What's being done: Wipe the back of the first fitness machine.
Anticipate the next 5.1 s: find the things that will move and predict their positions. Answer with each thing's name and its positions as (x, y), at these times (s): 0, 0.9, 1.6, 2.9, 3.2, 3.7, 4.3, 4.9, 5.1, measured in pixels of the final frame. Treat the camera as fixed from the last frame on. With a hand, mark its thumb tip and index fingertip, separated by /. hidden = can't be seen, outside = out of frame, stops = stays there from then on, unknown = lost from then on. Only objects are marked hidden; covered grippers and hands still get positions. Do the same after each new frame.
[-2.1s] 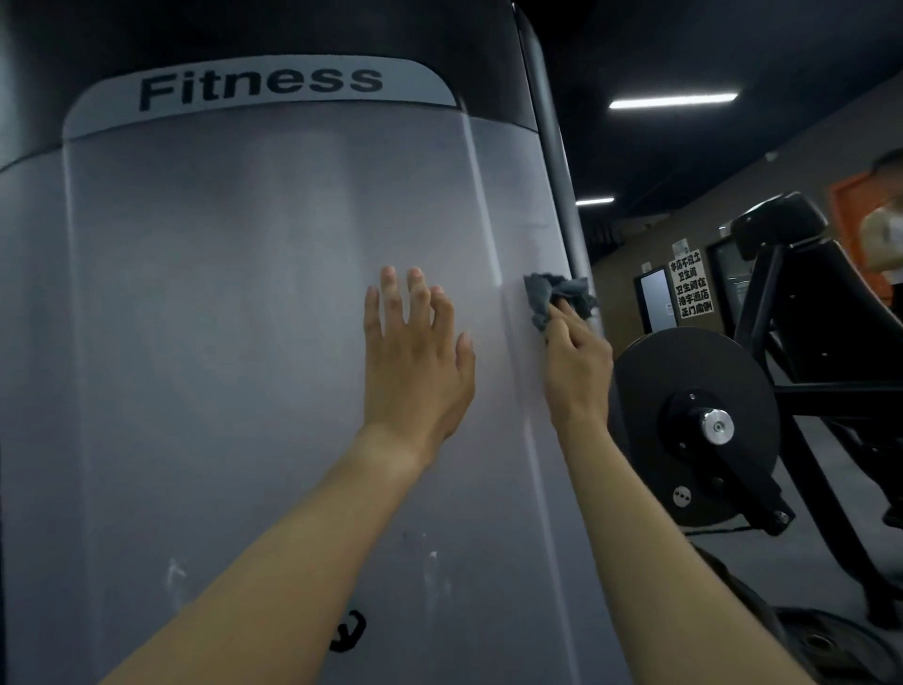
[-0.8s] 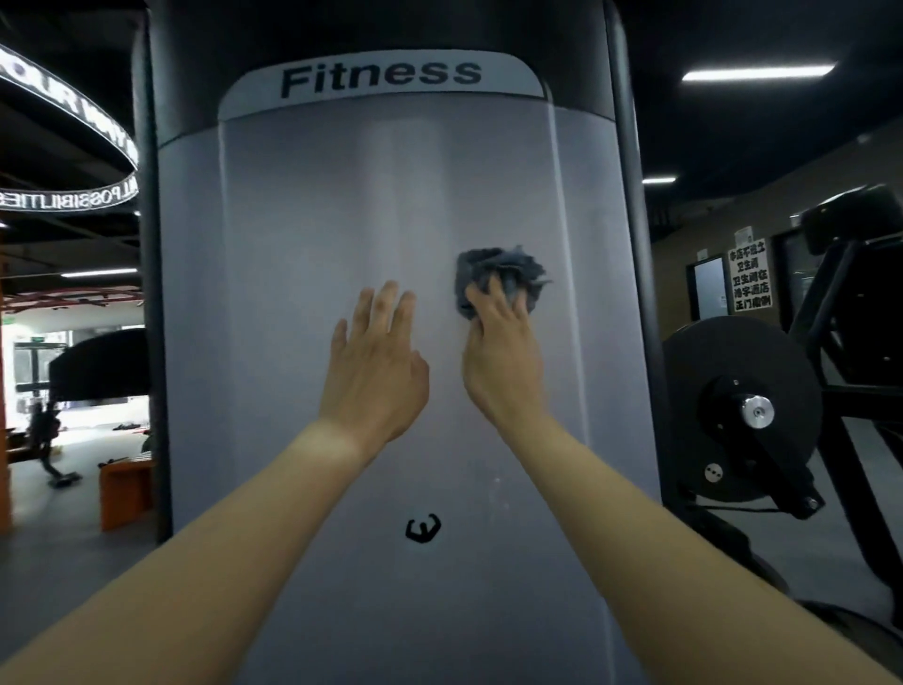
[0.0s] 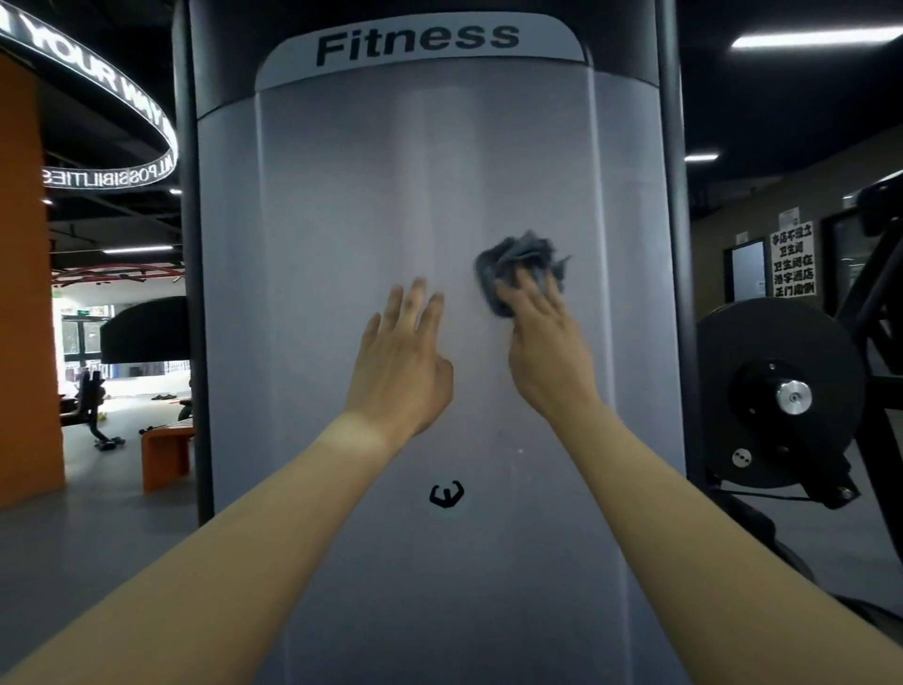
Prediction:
gray-blue cleaning cloth: (519, 271) (402, 323) (256, 399) (309, 350) (299, 402) (335, 387) (421, 250) (397, 316) (350, 417)
left hand: (433, 353)/(432, 291) (358, 379)/(344, 317) (229, 442)/(205, 401) (241, 454)/(227, 417) (234, 444)/(221, 413) (280, 422)/(266, 380) (328, 346)/(318, 296) (332, 355)/(321, 304) (311, 412)/(309, 366)
right hand: (529, 325)/(505, 278) (408, 389)/(384, 340) (277, 435)/(259, 417) (318, 397)/(309, 360) (327, 442)/(301, 411) (361, 427)/(349, 405) (460, 308)/(418, 260) (432, 376)/(394, 325) (379, 469)/(334, 427)

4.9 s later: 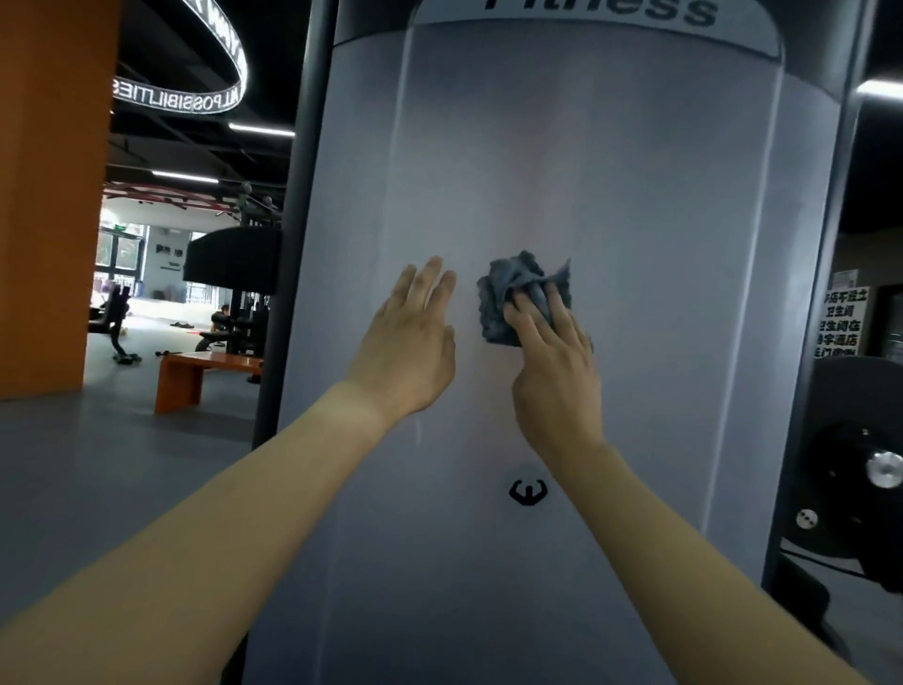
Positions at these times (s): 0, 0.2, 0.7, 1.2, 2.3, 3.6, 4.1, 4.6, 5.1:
gray-blue cleaning cloth: (523, 295) (447, 389) (411, 412) (343, 438) (409, 420) (701, 405) (690, 313) (677, 327) (772, 404)
left hand: (448, 321)/(445, 265) (415, 375)/(418, 327) (337, 489)/(331, 440) (297, 507)/(287, 465) (384, 482)/(371, 422) (579, 421)/(587, 370) (543, 355)/(546, 300) (600, 371)/(613, 315) (655, 410)/(633, 361)
right hand: (546, 366)/(517, 304) (468, 450)/(429, 396) (437, 476)/(406, 422) (354, 491)/(334, 446) (425, 469)/(401, 417) (652, 455)/(680, 392) (650, 377)/(676, 304) (656, 388)/(667, 323) (734, 443)/(763, 388)

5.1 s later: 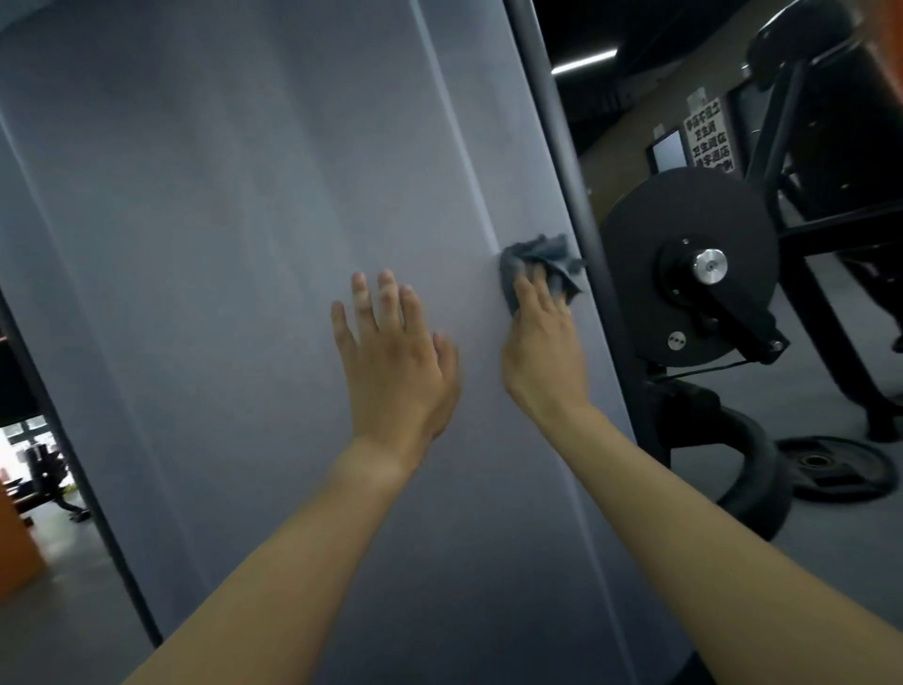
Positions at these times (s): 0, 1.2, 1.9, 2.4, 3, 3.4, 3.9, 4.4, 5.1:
gray-blue cleaning cloth: (540, 271) (553, 247) (551, 317) (398, 386) (515, 363) (510, 347) (576, 334) (587, 331) (525, 351)
left hand: (432, 335)/(396, 298) (435, 325)/(393, 293) (426, 338)/(396, 290) (353, 429)/(354, 375) (369, 464)/(370, 405) (432, 446)/(435, 387) (473, 437)/(472, 374) (479, 434)/(472, 374) (465, 438)/(467, 383)
right hand: (527, 324)/(528, 260) (542, 296)/(546, 248) (543, 367)/(541, 315) (403, 464)/(370, 411) (503, 423)/(493, 358) (520, 402)/(504, 351) (566, 381)/(558, 327) (581, 379)/(577, 322) (533, 411)/(518, 353)

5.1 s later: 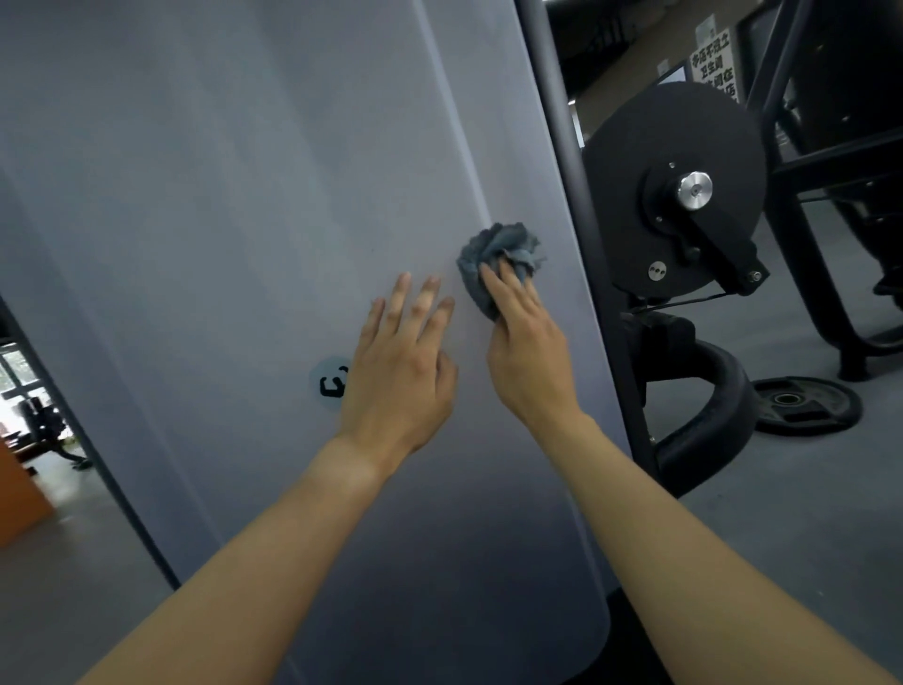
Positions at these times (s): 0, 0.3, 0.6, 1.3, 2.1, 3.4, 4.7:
gray-blue cleaning cloth: (499, 264) (490, 267) (386, 314) (216, 368) (142, 553) (228, 463) (447, 356)
left hand: (437, 348)/(440, 295) (396, 375)/(393, 319) (311, 401)/(292, 351) (201, 503)/(152, 458) (151, 599)/(121, 566) (207, 571)/(174, 519) (327, 490)/(331, 442)
right hand: (507, 324)/(492, 267) (481, 328)/(475, 268) (405, 370)/(378, 319) (273, 416)/(213, 378) (175, 592)/(141, 567) (286, 485)/(244, 463) (474, 419)/(440, 364)

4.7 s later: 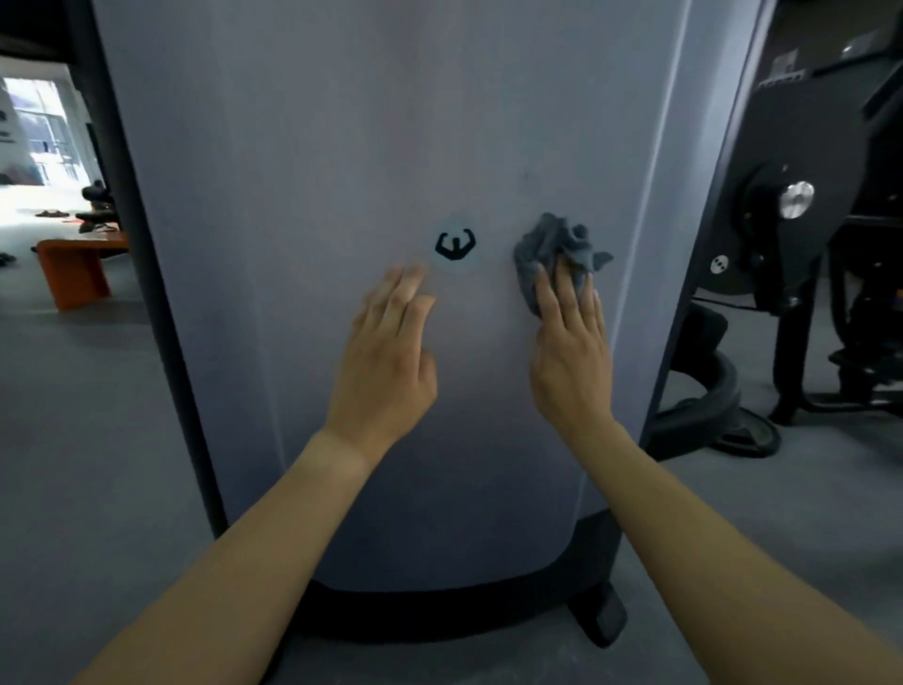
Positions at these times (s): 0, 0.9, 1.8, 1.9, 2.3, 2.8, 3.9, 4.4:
gray-blue cleaning cloth: (559, 260) (673, 302) (650, 293) (642, 296) (681, 291) (672, 302) (567, 322) (461, 323)
left hand: (407, 347)/(424, 303) (547, 347)/(579, 296) (551, 354)/(582, 306) (553, 353)/(583, 305) (553, 352)/(583, 303) (561, 354)/(580, 307) (488, 389)/(505, 344) (356, 400)/(358, 362)
right hand: (557, 330)/(551, 265) (636, 327)/(662, 288) (623, 316)/(636, 292) (618, 317)/(630, 298) (648, 306)/(662, 286) (636, 327)/(649, 298) (544, 386)/(548, 328) (476, 395)/(450, 338)

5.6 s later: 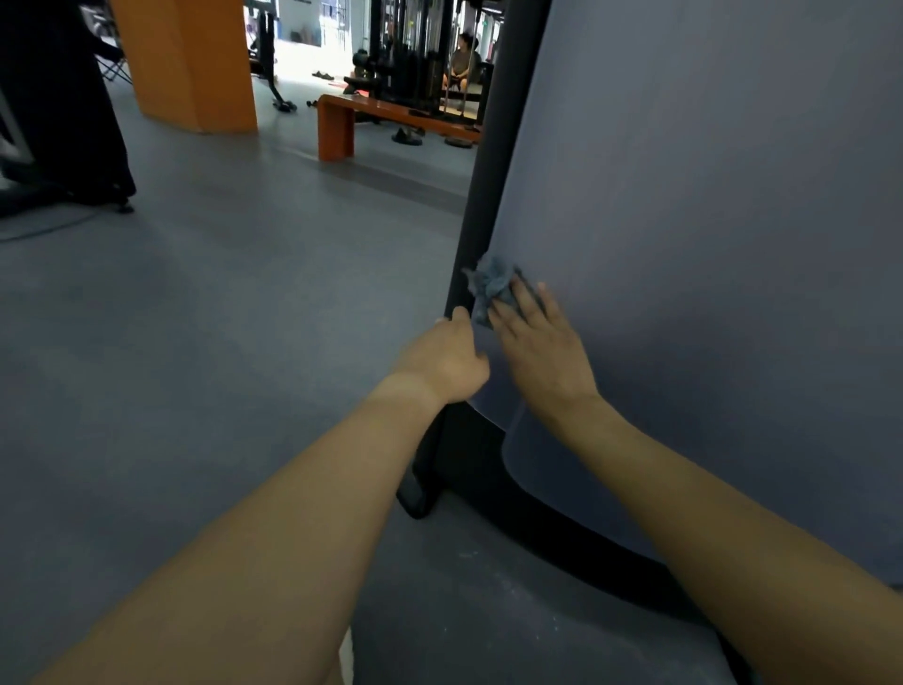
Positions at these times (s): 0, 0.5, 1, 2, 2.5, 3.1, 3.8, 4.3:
gray-blue cleaning cloth: (495, 287) (510, 294) (567, 292) (475, 340) (546, 316) (766, 332) outside outside
left hand: (475, 351)/(467, 330) (455, 372)/(453, 370) (495, 369)/(490, 377) (448, 392)/(444, 395) (487, 381)/(482, 383) (589, 367)/(578, 380) (831, 392)/(809, 397) (900, 451)/outside
right hand: (506, 339)/(488, 288) (529, 344)/(507, 296) (601, 345)/(571, 297) (494, 389)/(472, 346) (574, 355)/(543, 315) (782, 391)/(774, 347) outside outside

